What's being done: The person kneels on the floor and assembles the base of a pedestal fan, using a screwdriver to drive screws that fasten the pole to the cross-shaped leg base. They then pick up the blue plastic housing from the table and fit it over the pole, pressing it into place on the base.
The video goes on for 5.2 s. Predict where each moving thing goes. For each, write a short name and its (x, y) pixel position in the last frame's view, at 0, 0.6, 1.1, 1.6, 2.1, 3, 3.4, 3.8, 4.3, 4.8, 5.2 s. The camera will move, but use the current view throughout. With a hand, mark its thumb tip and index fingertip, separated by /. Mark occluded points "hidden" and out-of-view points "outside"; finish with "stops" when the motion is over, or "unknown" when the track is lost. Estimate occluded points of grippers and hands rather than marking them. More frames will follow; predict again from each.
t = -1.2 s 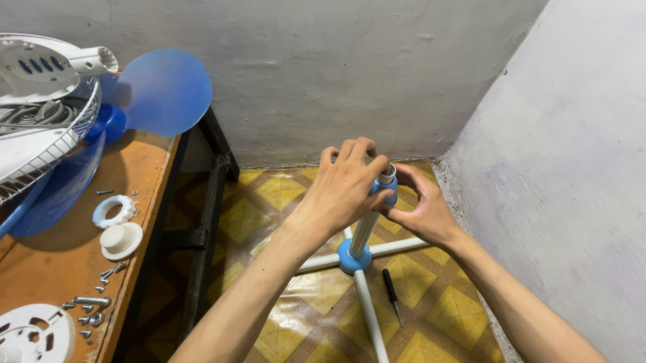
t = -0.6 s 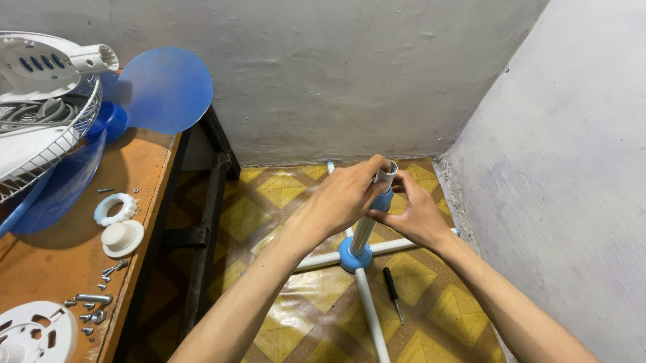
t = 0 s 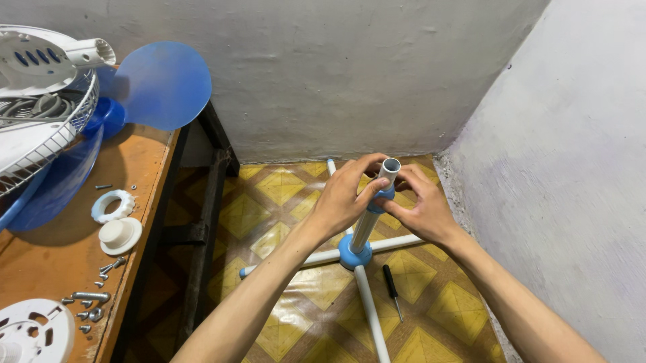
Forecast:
left hand: (388, 182)/(386, 159) (387, 183)/(385, 167) (386, 183)/(384, 168) (384, 185)/(384, 174) (386, 173)/(389, 160) (382, 172)/(391, 163) (382, 173)/(387, 159) (382, 172)/(387, 159) (364, 196)/(370, 178) (378, 210)/(372, 179) (373, 199)/(377, 178)
right hand: (380, 205)/(383, 174) (413, 199)/(414, 181) (421, 178)/(410, 179) (417, 183)/(407, 179) (421, 174)/(410, 177) (388, 208)/(391, 176) (376, 209)/(382, 179) (375, 209)/(382, 183) (375, 210)/(379, 178) (389, 204)/(383, 180) (389, 204)/(386, 183)

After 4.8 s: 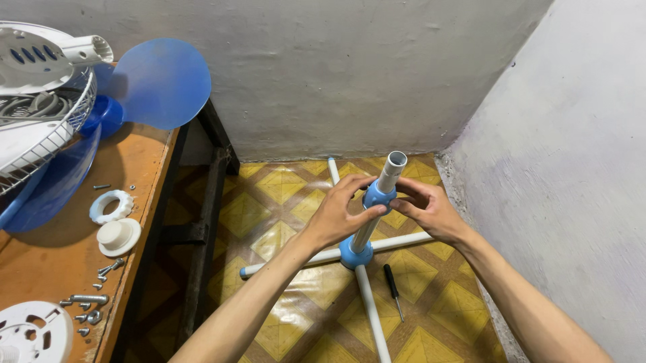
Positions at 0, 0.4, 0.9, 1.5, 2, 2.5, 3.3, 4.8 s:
left hand: (382, 210)/(376, 178) (377, 199)/(380, 178) (381, 207)/(379, 180) (378, 203)/(380, 179) (372, 199)/(378, 179) (382, 207)/(376, 180) (378, 205)/(379, 178) (373, 203)/(370, 185)
right hand: (392, 204)/(386, 179) (393, 204)/(390, 182) (390, 207)/(387, 181) (386, 208)/(384, 181) (380, 209)/(386, 180) (394, 206)/(385, 179) (390, 207)/(390, 183) (384, 210)/(380, 173)

